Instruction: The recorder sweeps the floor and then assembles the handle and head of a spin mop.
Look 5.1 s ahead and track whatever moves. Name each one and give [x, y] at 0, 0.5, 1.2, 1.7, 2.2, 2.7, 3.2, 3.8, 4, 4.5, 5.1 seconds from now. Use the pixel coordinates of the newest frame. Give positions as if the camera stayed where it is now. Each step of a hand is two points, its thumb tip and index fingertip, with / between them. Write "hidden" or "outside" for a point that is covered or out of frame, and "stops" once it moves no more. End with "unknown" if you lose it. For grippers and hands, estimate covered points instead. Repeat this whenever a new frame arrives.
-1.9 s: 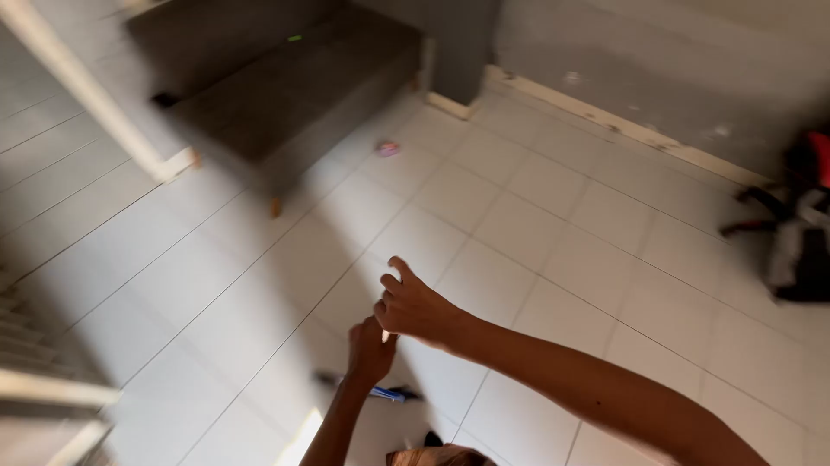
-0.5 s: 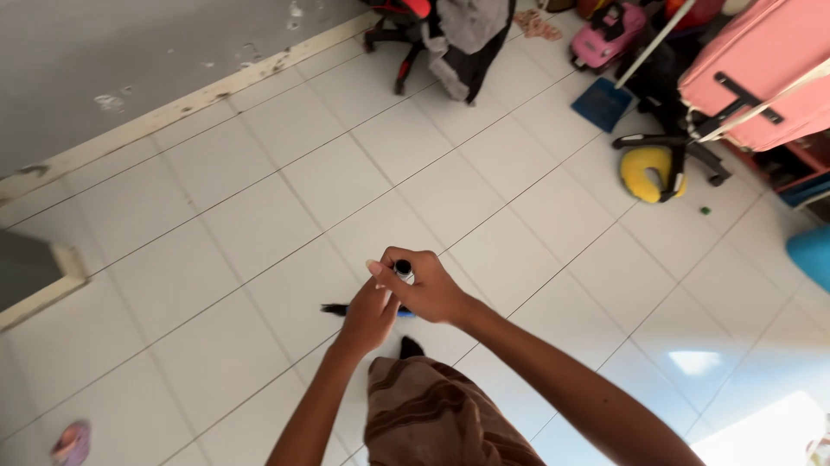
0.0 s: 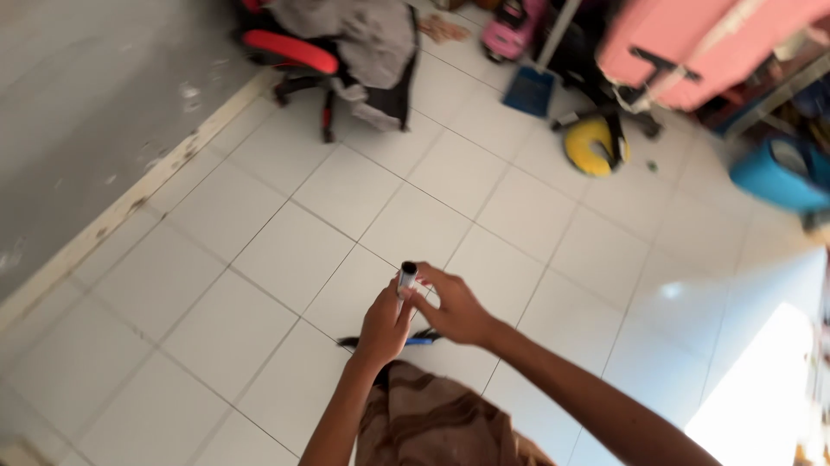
broom with blue head and pale handle: [402, 300] [443, 285] [567, 234] [656, 175] [712, 117] [727, 57] [686, 39] [639, 41] [657, 34] [666, 42] [666, 42]
left hand: [413, 296]/[408, 278] [464, 262]/[467, 243] [645, 175]/[648, 160] [749, 91]/[756, 81] [823, 18]/[815, 21] outside outside outside outside outside outside
right hand: [403, 291]/[401, 280] [466, 246]/[470, 244] [668, 150]/[664, 146] [791, 43]/[785, 42] outside outside outside outside outside outside outside

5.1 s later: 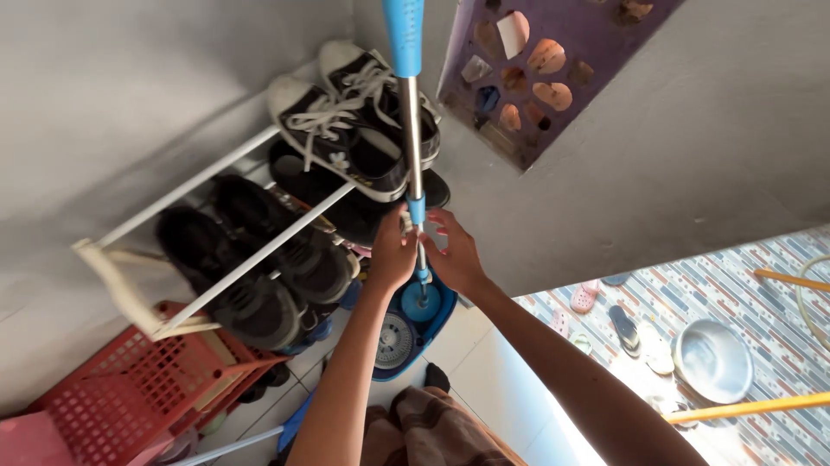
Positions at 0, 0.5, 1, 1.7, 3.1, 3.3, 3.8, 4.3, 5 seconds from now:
spin mop with steel and blue handle: [416, 210] [423, 242] [428, 234] [398, 218] [399, 237] [391, 237] [373, 244] [388, 261] [401, 267]
left hand: [418, 229]/[410, 206] [442, 240]/[436, 232] [460, 238]/[448, 235] [433, 267]/[418, 233] [412, 260]/[414, 248] [411, 257]/[410, 247] [424, 271]/[424, 267] [416, 281]/[417, 264] [420, 283]/[422, 271]
right hand: [421, 235]/[431, 211] [423, 257]/[433, 225] [422, 269]/[422, 250] [399, 245]/[413, 224] [393, 248]/[404, 217] [428, 272]/[435, 248] [415, 300]/[421, 289] [402, 298]/[418, 251] [399, 293]/[436, 285]

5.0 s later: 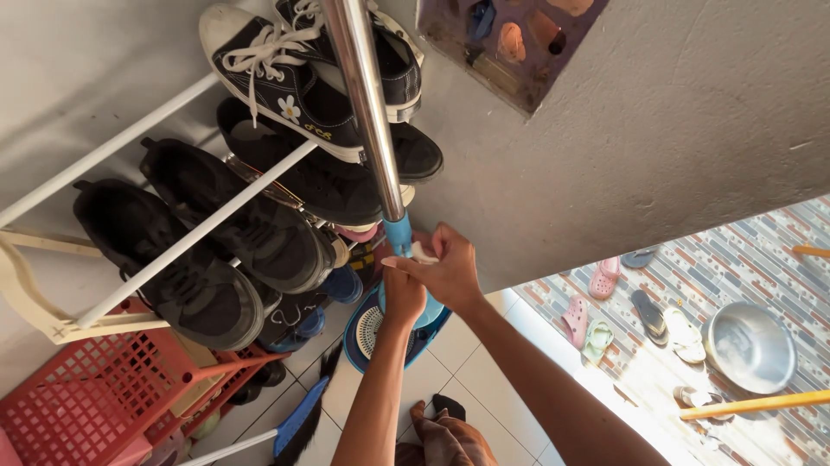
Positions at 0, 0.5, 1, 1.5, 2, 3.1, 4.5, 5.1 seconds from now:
spin mop with steel and blue handle: [399, 236] [403, 236] [405, 241] [423, 218] [429, 221] [432, 230] [429, 215] [429, 222]
left hand: [421, 251]/[424, 237] [422, 253]/[411, 232] [411, 263]/[397, 235] [452, 211]/[433, 213] [445, 242]/[435, 235] [444, 238]/[434, 227] [442, 243]/[423, 193] [459, 243]/[436, 218]
right hand: [396, 264]/[442, 253] [380, 242]/[393, 215] [386, 242]/[402, 221] [417, 253]/[419, 227] [445, 245]/[453, 193] [463, 239]/[459, 195] [405, 197]/[428, 179] [403, 106]/[418, 161]

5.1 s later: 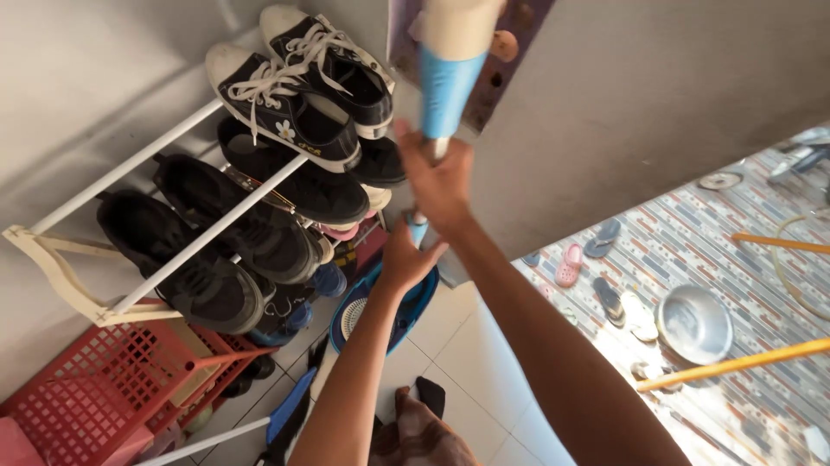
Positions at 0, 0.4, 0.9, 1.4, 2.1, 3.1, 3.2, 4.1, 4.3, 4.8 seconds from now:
spin mop with steel and blue handle: [420, 217] [446, 241] [450, 316] [466, 411] outside [428, 333] [428, 303] [410, 267] [409, 267] [402, 270]
left hand: [444, 236]/[425, 216] [467, 243]/[460, 246] [471, 316]/[466, 305] [469, 406]/[473, 382] [478, 435]/[472, 423] [441, 312]/[424, 303] [433, 300]/[421, 285] [422, 284]/[398, 259] [422, 279]/[396, 257] [416, 275]/[408, 271]
right hand: [400, 130]/[412, 169] [432, 203]/[441, 240] [437, 299]/[442, 326] outside outside [434, 367]/[439, 316] [430, 316]/[433, 278] [408, 253]/[415, 225] [405, 261]/[416, 235] [430, 307]/[441, 278]

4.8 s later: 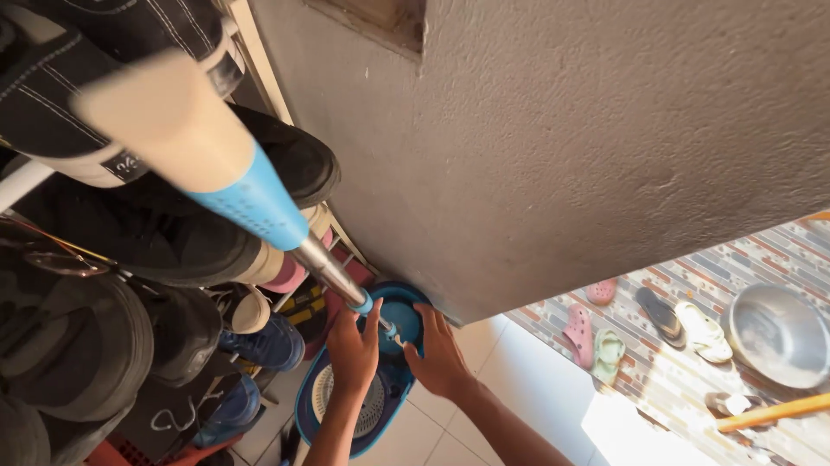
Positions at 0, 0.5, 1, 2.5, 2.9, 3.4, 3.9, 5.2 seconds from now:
spin mop with steel and blue handle: [359, 300] [305, 265] [316, 275] [354, 267] [359, 256] [332, 305] [351, 298] [361, 295]
left hand: [379, 305]/[368, 301] [330, 258]/[316, 241] [341, 311]/[342, 288] [364, 328]/[361, 306] [377, 306]/[379, 305] [380, 298]/[383, 321] [383, 304]/[378, 316] [399, 348]/[380, 302]
right hand: [407, 347]/[418, 303] [357, 329]/[362, 292] [303, 285]/[304, 274] [351, 315]/[345, 307] [402, 363]/[395, 318] [370, 357]/[394, 314] [371, 349]/[377, 316] [329, 304]/[344, 279]

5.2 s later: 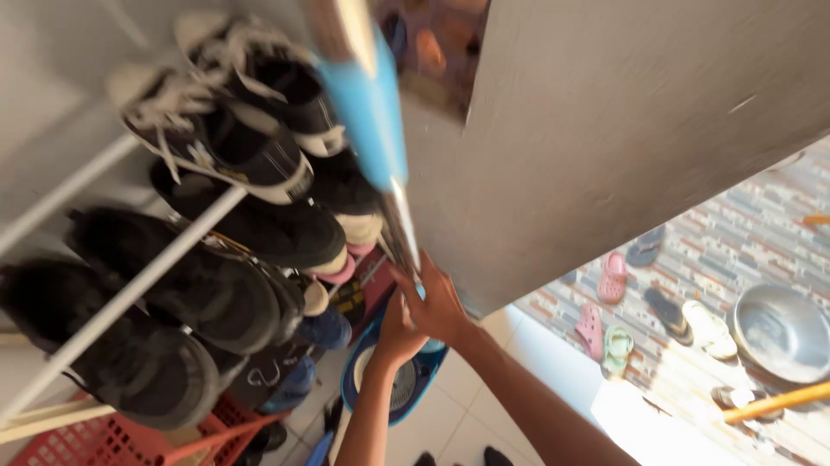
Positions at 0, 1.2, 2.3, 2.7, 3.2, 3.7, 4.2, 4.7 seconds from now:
spin mop with steel and blue handle: [415, 274] [420, 278] [437, 338] [435, 334] [452, 338] [399, 242] [495, 173] [497, 158]
left hand: [442, 318]/[426, 282] [442, 324]/[409, 261] [453, 326]/[429, 308] [441, 319]/[421, 294] outside/[614, 13] outside [543, 190]/[444, 116] [543, 204]/[484, 144]
right hand: [398, 279]/[406, 261] [399, 291]/[400, 273] [310, 209]/[400, 321] [370, 211]/[415, 318] [395, 293]/[463, 194] unknown

